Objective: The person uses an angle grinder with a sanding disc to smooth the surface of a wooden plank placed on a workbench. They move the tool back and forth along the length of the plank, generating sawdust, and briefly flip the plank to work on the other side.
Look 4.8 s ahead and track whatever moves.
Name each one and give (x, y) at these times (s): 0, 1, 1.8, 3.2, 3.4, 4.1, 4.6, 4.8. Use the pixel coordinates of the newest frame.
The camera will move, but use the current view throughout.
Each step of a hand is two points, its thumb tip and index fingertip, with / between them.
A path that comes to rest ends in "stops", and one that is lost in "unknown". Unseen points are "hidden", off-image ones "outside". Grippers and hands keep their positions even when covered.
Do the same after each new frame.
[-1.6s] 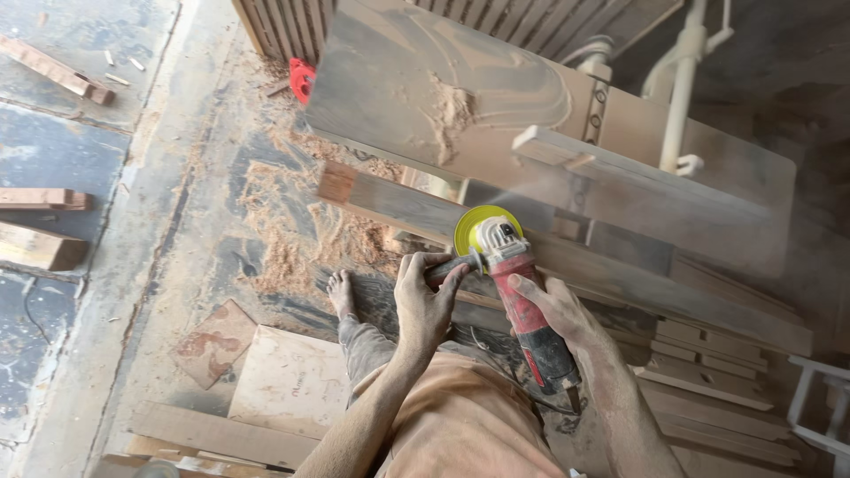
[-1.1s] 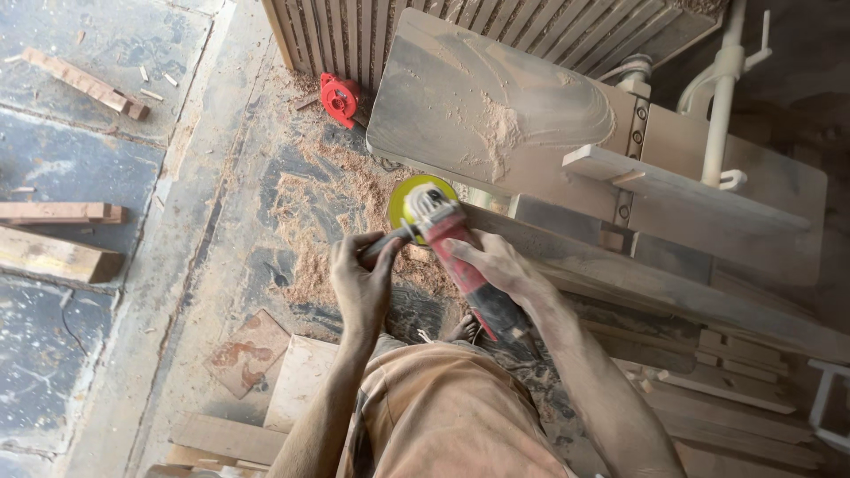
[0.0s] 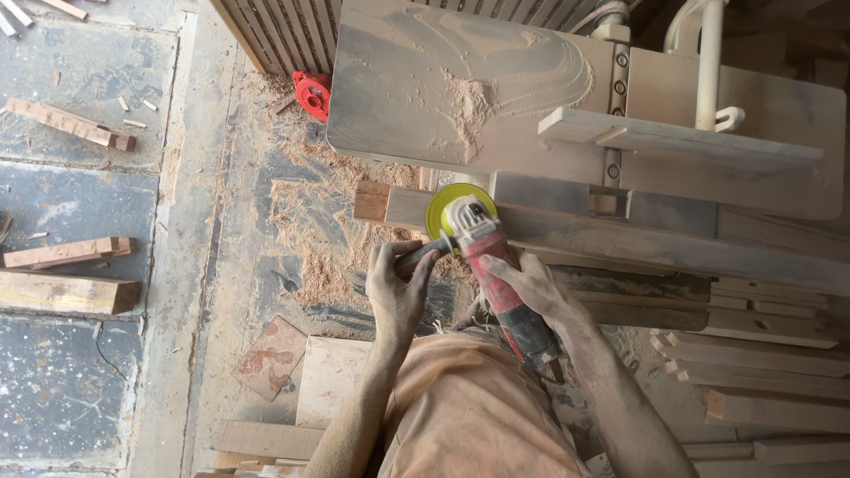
red angle grinder with yellow sanding disc: (494, 272) (594, 306) (671, 314) outside outside outside outside outside
left hand: (431, 256)/(412, 249) (540, 277)/(522, 265) (626, 277)/(607, 264) outside outside outside outside/(848, 304) outside
right hand: (485, 260)/(481, 261) (590, 294)/(575, 289) (671, 303)/(644, 304) outside/(835, 330) outside outside outside outside

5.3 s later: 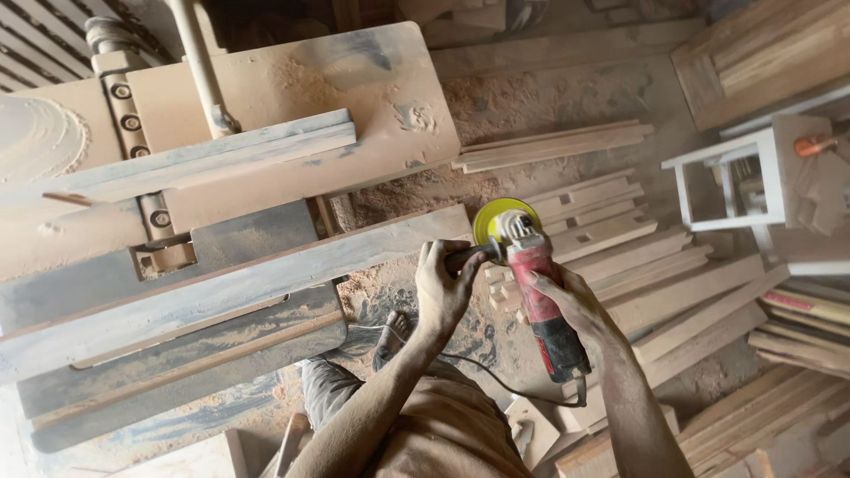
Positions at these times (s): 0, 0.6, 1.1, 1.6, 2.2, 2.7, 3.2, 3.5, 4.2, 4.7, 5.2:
red angle grinder with yellow sanding disc: (534, 281) (408, 289) (266, 341) (116, 396) outside outside outside outside outside outside (55, 428)
left hand: (482, 257)/(464, 249) (342, 287)/(321, 287) (189, 358)/(175, 359) (38, 426)/(35, 428) outside outside outside outside outside outside outside
right hand: (529, 275)/(522, 274) (403, 282)/(413, 281) (274, 335)/(298, 319) (122, 389)/(166, 363) (2, 410)/(56, 381) outside outside outside outside outside (35, 420)/(80, 402)

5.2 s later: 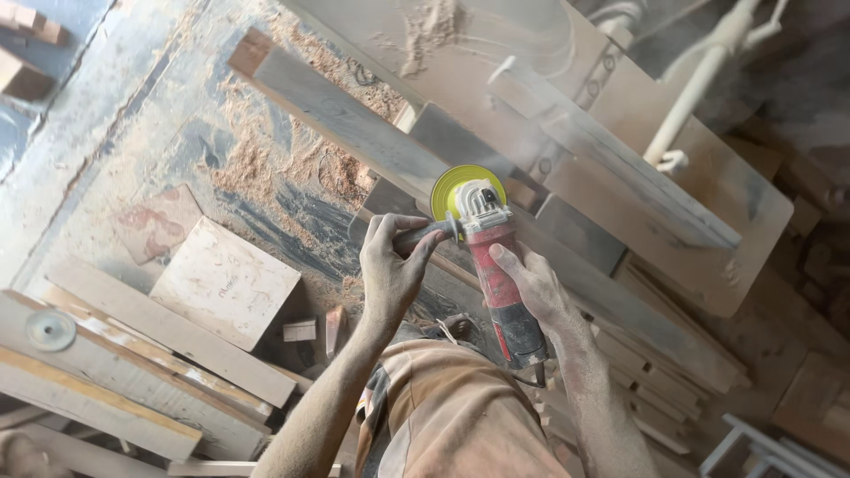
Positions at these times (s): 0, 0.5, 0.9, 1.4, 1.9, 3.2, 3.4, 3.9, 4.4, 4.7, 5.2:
red angle grinder with yellow sanding disc: (495, 263) (560, 323) (594, 351) (632, 371) (681, 404) outside outside (701, 411) (566, 260) (566, 260) (690, 356)
long wooden plank with tenon ends: (498, 219) (498, 219) (498, 219) (498, 219) (498, 219) (498, 219) (485, 201) (492, 186) stops
left hand: (439, 234)/(420, 226) (517, 287)/(500, 274) (559, 309)/(541, 294) (599, 328)/(586, 313) (669, 356)/(659, 338) (570, 272)/(635, 218) (545, 245)/(575, 209) (567, 205)/(572, 181) (525, 235)/(512, 206) (523, 233)/(512, 216) (677, 321)/(666, 301)
right hand: (497, 245)/(487, 247) (563, 309)/(545, 303) (603, 339)/(582, 326) (644, 366)/(618, 354) (688, 396)/(656, 384) outside outside (695, 405)/(690, 390) (555, 266)/(558, 257) (572, 286)/(567, 257) (685, 367)/(665, 348)

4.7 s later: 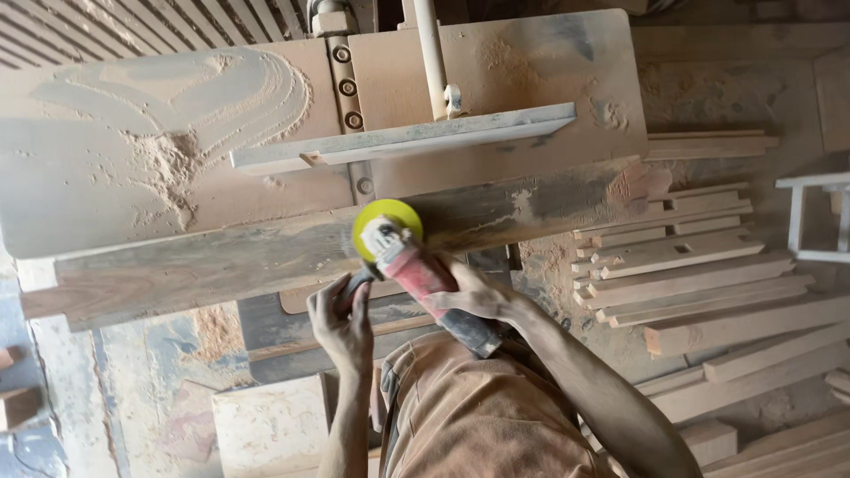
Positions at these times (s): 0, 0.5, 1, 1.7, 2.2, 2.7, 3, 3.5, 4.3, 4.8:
red angle grinder with yellow sanding disc: (418, 272) (591, 252) (548, 229) (411, 257) (457, 272) (373, 319) (470, 298) (552, 268) (222, 333) (387, 323)
left hand: (364, 286)/(347, 277) (548, 241)/(529, 231) (506, 219)/(483, 214) (358, 265)/(339, 269) (404, 276)/(386, 277) (314, 342)/(298, 347) (426, 314)/(406, 315) (502, 271)/(480, 268) (173, 356)/(161, 362) (334, 336)/(317, 337)
right hand: (429, 298)/(425, 262) (595, 264)/(580, 250) (553, 238)/(539, 221) (414, 268)/(422, 270) (463, 278)/(468, 284) (370, 333)/(376, 320) (483, 309)/(479, 307) (559, 272)/(551, 273) (204, 349)/(238, 339) (394, 325)/(407, 335)

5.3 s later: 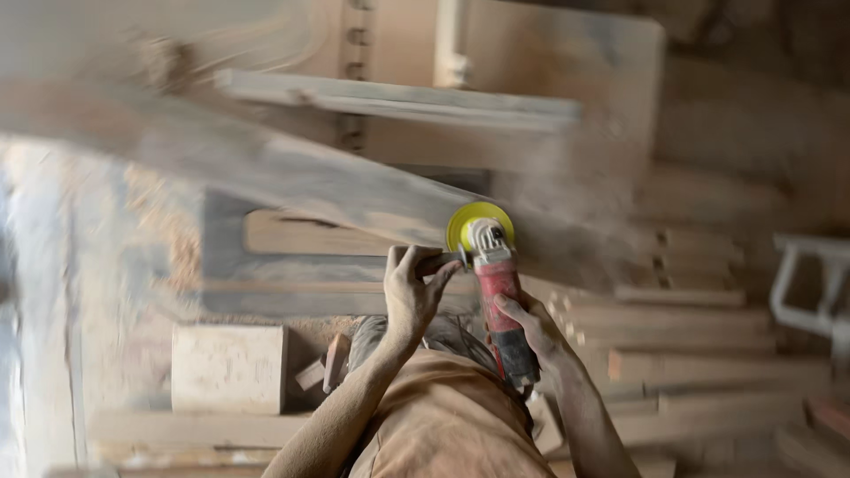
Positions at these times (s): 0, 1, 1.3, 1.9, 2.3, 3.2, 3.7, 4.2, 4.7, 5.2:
red angle grinder with yellow sanding disc: (498, 285) (605, 288) (562, 272) (428, 222) (416, 276) (622, 357) (524, 324) (395, 284) (477, 309) (570, 313)
left hand: (457, 265)/(436, 253) (603, 239)/(593, 225) (551, 225)/(539, 211) (395, 188)/(382, 173) (369, 253)/(356, 245) (615, 305)/(604, 291) (512, 277)/(499, 257) (364, 241)/(356, 226) (462, 258)/(453, 242) (586, 261)/(574, 244)
right hand: (500, 298)/(492, 300) (606, 296)/(573, 292) (568, 277)/(535, 283) (424, 235)/(415, 230) (417, 294)/(412, 282) (627, 363)/(594, 359) (533, 332)/(501, 331) (394, 298)/(378, 294) (481, 319)/(455, 312) (572, 321)/(546, 310)

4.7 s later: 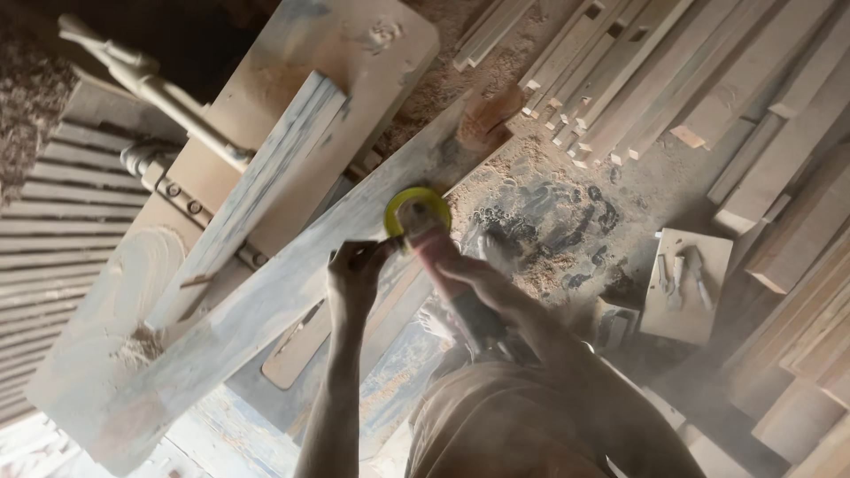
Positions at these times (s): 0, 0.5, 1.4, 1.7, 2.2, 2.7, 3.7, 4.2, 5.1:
red angle grinder with yellow sanding disc: (441, 260) (495, 179) (444, 227) (491, 189) (503, 187) (459, 227) (411, 294) (384, 367) hidden
left hand: (387, 251)/(374, 250) (450, 143)/(435, 144) (389, 207)/(389, 204) (450, 157)/(439, 155) (461, 156)/(449, 154) (416, 200)/(404, 198) (357, 287)/(340, 286) (327, 402)/(322, 402) (395, 345)/(392, 334)
right hand: (442, 265)/(439, 278) (496, 183)/(488, 196) (448, 228)/(438, 235) (498, 187)/(484, 198) (511, 173)/(495, 186) (465, 231)/(453, 235) (413, 294)/(413, 298) (388, 366)/(407, 368) (347, 405)/(373, 392)

